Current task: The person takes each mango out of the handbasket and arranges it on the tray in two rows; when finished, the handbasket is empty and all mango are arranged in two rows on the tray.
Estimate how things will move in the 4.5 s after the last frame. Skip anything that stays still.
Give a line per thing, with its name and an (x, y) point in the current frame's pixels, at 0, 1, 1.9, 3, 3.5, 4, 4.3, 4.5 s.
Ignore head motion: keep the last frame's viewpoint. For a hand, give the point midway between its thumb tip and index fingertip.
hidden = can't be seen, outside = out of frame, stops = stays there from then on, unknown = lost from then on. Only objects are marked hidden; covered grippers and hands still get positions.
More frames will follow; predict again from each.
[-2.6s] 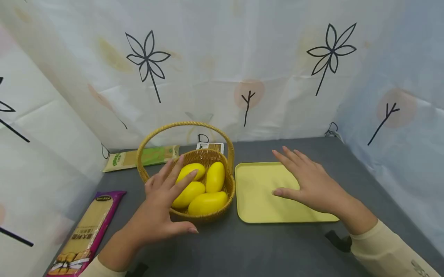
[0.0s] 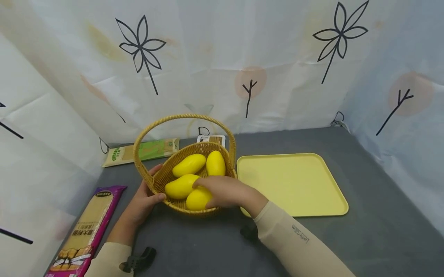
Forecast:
yellow mango: (203, 199) (219, 177) (262, 148) (272, 163) stops
right hand: (198, 198) (215, 178) (262, 146) (271, 156) (271, 158) (270, 158) (272, 152) (271, 147)

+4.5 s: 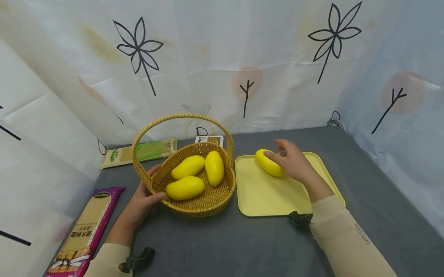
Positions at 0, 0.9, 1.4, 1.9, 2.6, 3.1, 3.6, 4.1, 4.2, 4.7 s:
right hand: (269, 147) (254, 148) (224, 170) (199, 182) (178, 190) (185, 196) (186, 194) (185, 189) (183, 188) (188, 185)

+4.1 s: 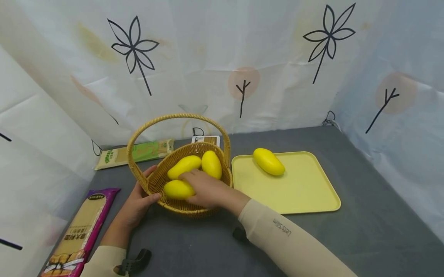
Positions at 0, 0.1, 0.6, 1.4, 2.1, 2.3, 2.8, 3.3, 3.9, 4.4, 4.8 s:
yellow mango: (180, 189) (180, 188) (182, 185) (229, 186) (269, 163) (280, 157) (297, 153) (297, 159) stops
right hand: (181, 190) (180, 189) (184, 186) (232, 186) (275, 165) (286, 158) (303, 152) (304, 157) stops

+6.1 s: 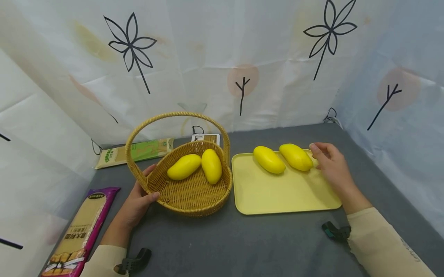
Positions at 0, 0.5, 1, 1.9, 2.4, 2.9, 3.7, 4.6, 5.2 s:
yellow mango: (212, 166) (212, 166) (212, 166) (212, 166) (203, 168) (203, 166) (198, 173) (202, 177) (230, 181)
right hand: (313, 145) (301, 142) (261, 164) (198, 168) (190, 167) (193, 181) (197, 173) (204, 174) (236, 180)

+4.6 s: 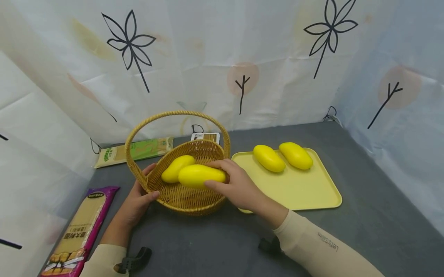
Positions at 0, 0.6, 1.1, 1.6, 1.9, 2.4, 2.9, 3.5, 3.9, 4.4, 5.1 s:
yellow mango: (202, 176) (231, 180) (258, 179) (269, 182) (271, 182) (273, 183) (274, 184) stops
right hand: (204, 174) (236, 179) (263, 179) (275, 183) (274, 183) (276, 183) (277, 183) (276, 184) (277, 184) (277, 183) (286, 167)

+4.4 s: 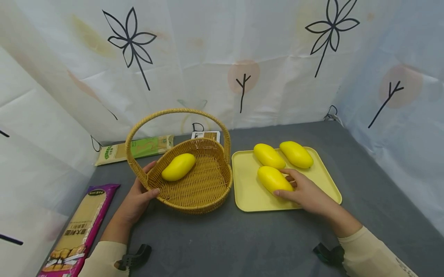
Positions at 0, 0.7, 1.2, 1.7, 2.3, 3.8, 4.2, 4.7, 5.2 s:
yellow mango: (178, 167) (178, 167) (178, 167) (178, 167) (178, 167) (176, 182) (181, 179) (177, 173) (185, 176)
right hand: (277, 181) (287, 165) (280, 162) (243, 166) (196, 161) (178, 181) (183, 179) (176, 173) (186, 176)

